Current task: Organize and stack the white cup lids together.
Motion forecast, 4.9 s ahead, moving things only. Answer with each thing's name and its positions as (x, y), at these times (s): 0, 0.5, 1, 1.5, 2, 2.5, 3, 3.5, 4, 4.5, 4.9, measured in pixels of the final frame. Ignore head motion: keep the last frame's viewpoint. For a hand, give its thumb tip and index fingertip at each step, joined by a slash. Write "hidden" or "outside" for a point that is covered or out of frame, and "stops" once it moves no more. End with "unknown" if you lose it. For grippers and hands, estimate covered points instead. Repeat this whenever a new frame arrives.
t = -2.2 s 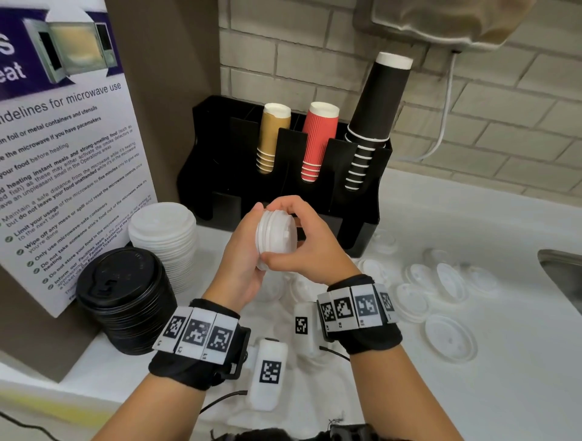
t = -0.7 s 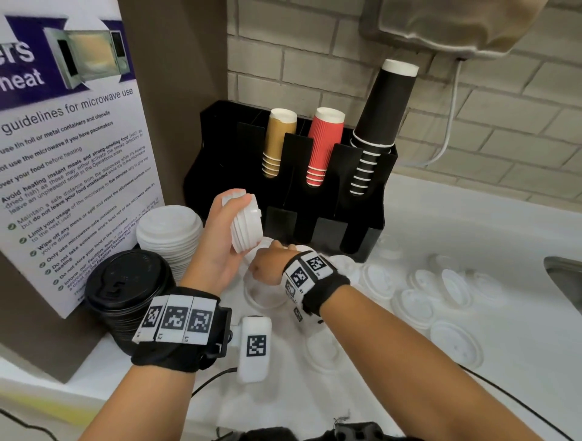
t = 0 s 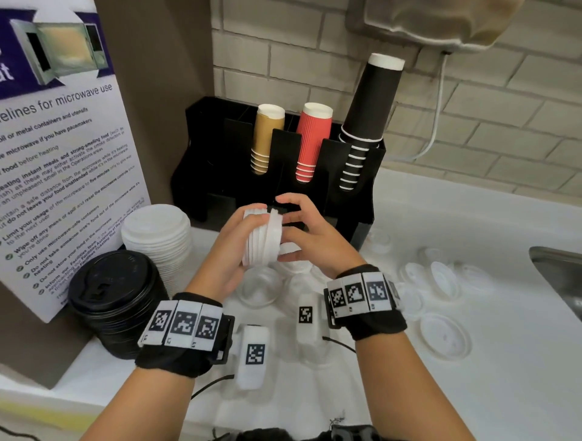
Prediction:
stack of small white lids: (260, 238) (259, 236) (241, 227) (233, 224) (261, 251) (266, 248) (266, 250) (252, 246) (248, 246) (240, 246) (252, 251)
white cup lid: (260, 286) (260, 286) (260, 286) (247, 292) (271, 266) (282, 253) (281, 257) hidden hidden hidden hidden
white cup lid: (295, 261) (295, 261) (295, 261) (295, 261) (295, 261) (295, 261) (295, 261) (295, 261) (284, 259) (281, 228) (271, 248)
left hand: (268, 215)/(271, 204) (258, 209)/(269, 203) (249, 206)/(240, 198) (242, 204)/(229, 190) (278, 235)/(275, 217) (276, 228)/(276, 210) (271, 224)/(274, 214) (269, 229)/(258, 213) (259, 228)/(254, 213) (248, 227)/(244, 214) (262, 235)/(259, 215)
right hand: (276, 227)/(270, 203) (263, 239)/(262, 204) (271, 230)/(264, 240) (263, 294)/(254, 291) (285, 239)/(273, 235) (284, 245)/(281, 217) (281, 251)/(279, 219) (294, 217)/(286, 217) (284, 269)/(281, 245) (280, 228)/(281, 208) (276, 239)/(267, 219)

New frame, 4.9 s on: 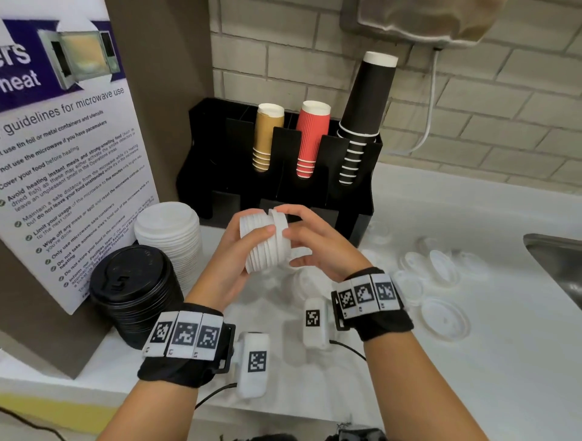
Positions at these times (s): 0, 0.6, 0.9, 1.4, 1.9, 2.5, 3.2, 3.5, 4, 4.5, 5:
stack of small white lids: (260, 242) (262, 238) (257, 233) (251, 230) (268, 233) (269, 235) (250, 225) (248, 227) (266, 231) (291, 241) (291, 246)
white cup lid: (294, 254) (294, 254) (294, 254) (288, 237) (293, 230) (287, 231) hidden hidden hidden hidden hidden
white cup lid: hidden hidden hidden (293, 259) (293, 259) (293, 259) (293, 259) (286, 256) (301, 222) (313, 237) hidden
left hand: (269, 226)/(265, 209) (269, 222)/(266, 206) (258, 220)/(254, 205) (255, 214)/(248, 201) (274, 217)/(267, 203) (278, 232)/(272, 206) (256, 217)/(244, 200) (258, 220)/(241, 201) (272, 225)/(260, 205) (297, 236)/(288, 212) (275, 217)/(293, 222)
right hand: (282, 231)/(273, 212) (277, 235)/(270, 207) (276, 231)/(275, 222) (286, 245)/(282, 225) (294, 232)/(285, 212) (293, 235)/(278, 205) (283, 242)/(285, 225) (292, 269)/(280, 243) (303, 223)/(300, 198) (316, 235)/(305, 208) (305, 240)/(308, 225)

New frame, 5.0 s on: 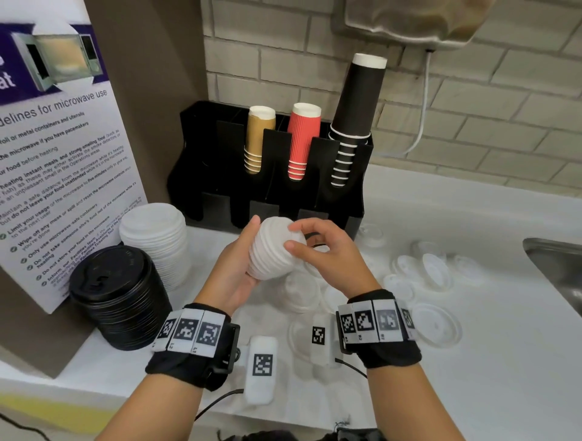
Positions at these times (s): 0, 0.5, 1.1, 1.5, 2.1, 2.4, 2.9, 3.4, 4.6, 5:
stack of small white lids: (275, 248) (248, 280) (240, 293) (255, 289) (252, 291) (252, 288) (256, 289) (256, 289) (250, 287) (251, 288)
white cup lid: (301, 290) (301, 290) (296, 267) (273, 264) (252, 280) (253, 280) hidden hidden hidden hidden
white cup lid: hidden hidden hidden hidden hidden hidden (294, 271) (294, 282) (259, 275) (250, 277)
left hand: (258, 218)/(279, 224) (247, 260)/(243, 259) (248, 278)/(240, 260) (261, 313)/(250, 269) (256, 315)/(249, 277) (263, 306)/(250, 265) (248, 282)/(251, 262) (253, 306)/(258, 264) (248, 306)/(251, 269) (243, 310)/(246, 272)
right hand: (288, 242)/(292, 227) (286, 288)/(282, 257) (290, 271)/(288, 249) (271, 261)/(273, 241) (239, 291)/(244, 262) (250, 263)/(256, 250) (290, 276)/(288, 255) (294, 300)/(283, 268) (249, 284)/(256, 256) (240, 293)/(247, 258)

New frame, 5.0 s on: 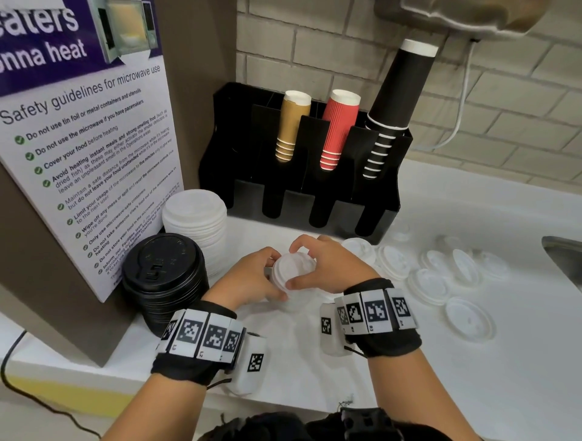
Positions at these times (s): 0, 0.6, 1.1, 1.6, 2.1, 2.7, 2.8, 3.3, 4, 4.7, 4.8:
stack of small white lids: (291, 280) (295, 279) (300, 278) (300, 275) (301, 273) (305, 275) (307, 276) (326, 282) (325, 284) (330, 280) (331, 279)
white cup lid: hidden (328, 275) (327, 251) (304, 261) (303, 262) hidden hidden hidden hidden hidden hidden
white cup lid: (350, 329) (350, 329) (350, 329) hidden hidden (350, 322) (350, 316) (352, 272) (334, 272) hidden hidden
white cup lid: (358, 252) (358, 252) (358, 252) (358, 252) (358, 252) (358, 252) (358, 252) (358, 252) (358, 252) (350, 249) (348, 247)
left hand: (285, 301)/(285, 264) (305, 285)/(297, 242) (302, 288)/(301, 249) (303, 293)/(301, 256) (300, 302)/(293, 243) (311, 292)/(304, 243) (312, 293)/(307, 247) (334, 302)/(334, 262) (333, 305)/(327, 265) (337, 303)/(328, 252) (340, 303)/(326, 247)
right hand: (284, 285)/(288, 249) (331, 300)/(319, 266) (322, 254)/(322, 235) (294, 275)/(299, 245) (300, 265)/(302, 242) (347, 341)/(341, 303) (348, 332)/(344, 299) (346, 279)/(349, 251) (325, 287)/(324, 253) (346, 266)/(345, 233) (342, 264)/(343, 237)

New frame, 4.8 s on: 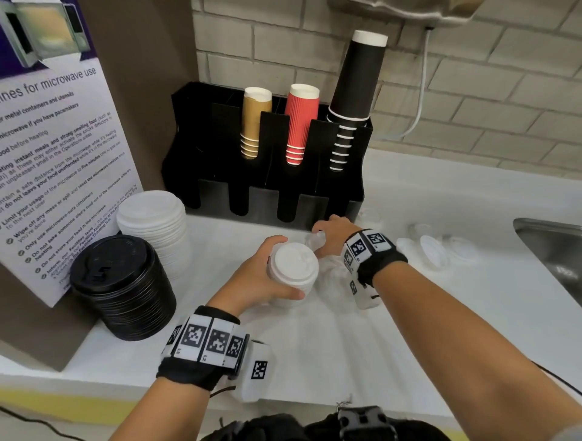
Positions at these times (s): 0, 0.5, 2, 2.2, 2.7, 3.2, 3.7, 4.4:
white cup lid: hidden hidden (341, 258) (318, 249) (298, 257) hidden hidden hidden
white cup lid: hidden hidden hidden hidden (336, 247) (336, 247) (333, 246) (297, 251)
left hand: (301, 294)/(288, 240) (298, 289)/(288, 248) (302, 286)/(291, 243) (304, 285)/(290, 243) (300, 285)/(260, 218) (302, 284)/(293, 244) (303, 283)/(293, 245) (300, 285)/(280, 227)
right hand: (311, 257)/(313, 230) (306, 231)/(304, 223) (336, 269)/(337, 244) (318, 246)/(318, 232) (288, 267)/(292, 239) (314, 234)/(318, 221) (334, 261)/(333, 231) (298, 249)/(301, 235)

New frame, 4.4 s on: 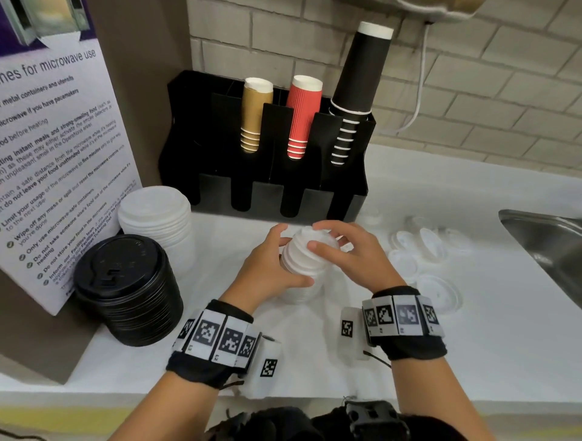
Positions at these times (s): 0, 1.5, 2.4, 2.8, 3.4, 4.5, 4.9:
stack of small white lids: (303, 267) (324, 261) (353, 253) (352, 251) (353, 253) (350, 247) (353, 244)
white cup lid: hidden (354, 228) (359, 240) (354, 241) hidden hidden hidden
white cup lid: (402, 265) (402, 265) (402, 265) (402, 265) (395, 264) (375, 234) (362, 232)
left hand: (313, 280)/(288, 222) (323, 251)/(319, 227) (367, 265)/(351, 230) (364, 270)/(351, 227) (368, 264)/(350, 222) (368, 267)/(346, 229) (368, 269)/(348, 228)
right hand: (311, 245)/(312, 230) (351, 230)/(347, 216) (347, 252)/(353, 232) (345, 261)/(351, 236) (396, 283)/(384, 249) (365, 254)/(366, 213) (354, 259)/(354, 210)

